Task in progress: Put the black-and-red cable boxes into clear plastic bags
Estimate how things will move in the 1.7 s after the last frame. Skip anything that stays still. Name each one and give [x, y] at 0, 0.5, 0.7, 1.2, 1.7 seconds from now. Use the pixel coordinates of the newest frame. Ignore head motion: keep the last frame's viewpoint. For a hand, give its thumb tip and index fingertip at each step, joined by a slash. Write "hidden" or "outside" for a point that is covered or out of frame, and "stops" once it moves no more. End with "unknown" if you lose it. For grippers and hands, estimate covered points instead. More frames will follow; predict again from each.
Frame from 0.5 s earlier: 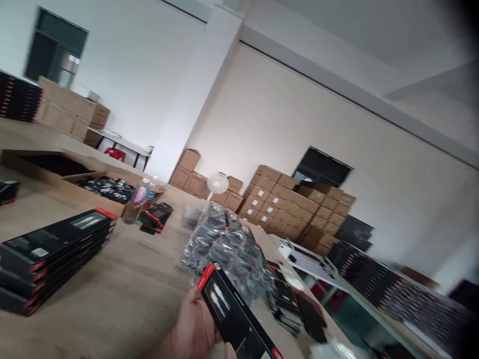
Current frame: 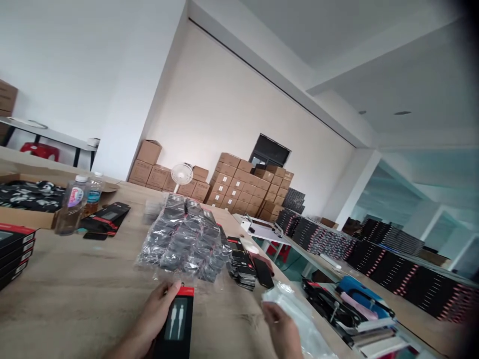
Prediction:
black-and-red cable box: [176, 324] [189, 332] [190, 335] [189, 342] [188, 346]
clear plastic bag: hidden hidden [266, 300] [208, 299] [210, 304]
left hand: [180, 280]/[182, 292] [185, 324]/[191, 297] [194, 315]/[194, 327] [195, 336]/[193, 340] [199, 332]/[191, 339]

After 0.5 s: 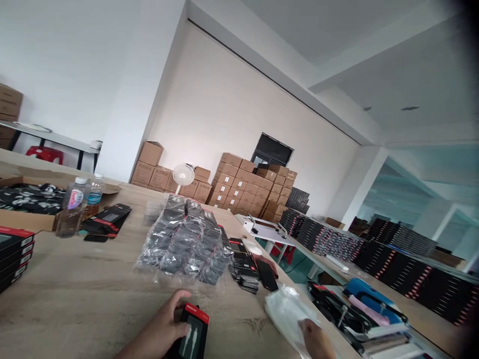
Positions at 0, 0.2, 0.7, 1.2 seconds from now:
black-and-red cable box: [189, 336] [191, 339] [190, 346] [188, 350]
clear plastic bag: hidden [271, 304] [209, 301] [212, 307]
left hand: [186, 327]/[192, 300] [195, 318]/[195, 331] [195, 341]/[194, 345] [200, 336]/[191, 344]

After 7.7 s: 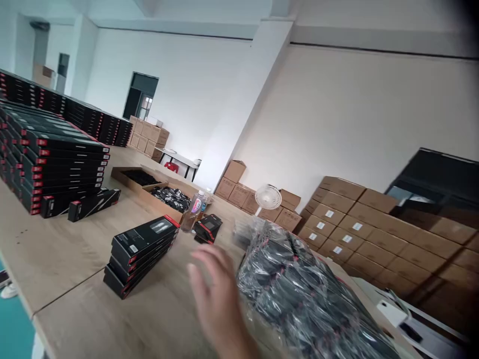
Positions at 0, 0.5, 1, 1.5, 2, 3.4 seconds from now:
black-and-red cable box: [146, 236] [204, 295] outside outside outside outside
right hand: [197, 266]/[195, 253] [207, 331]/[198, 311] outside outside outside outside

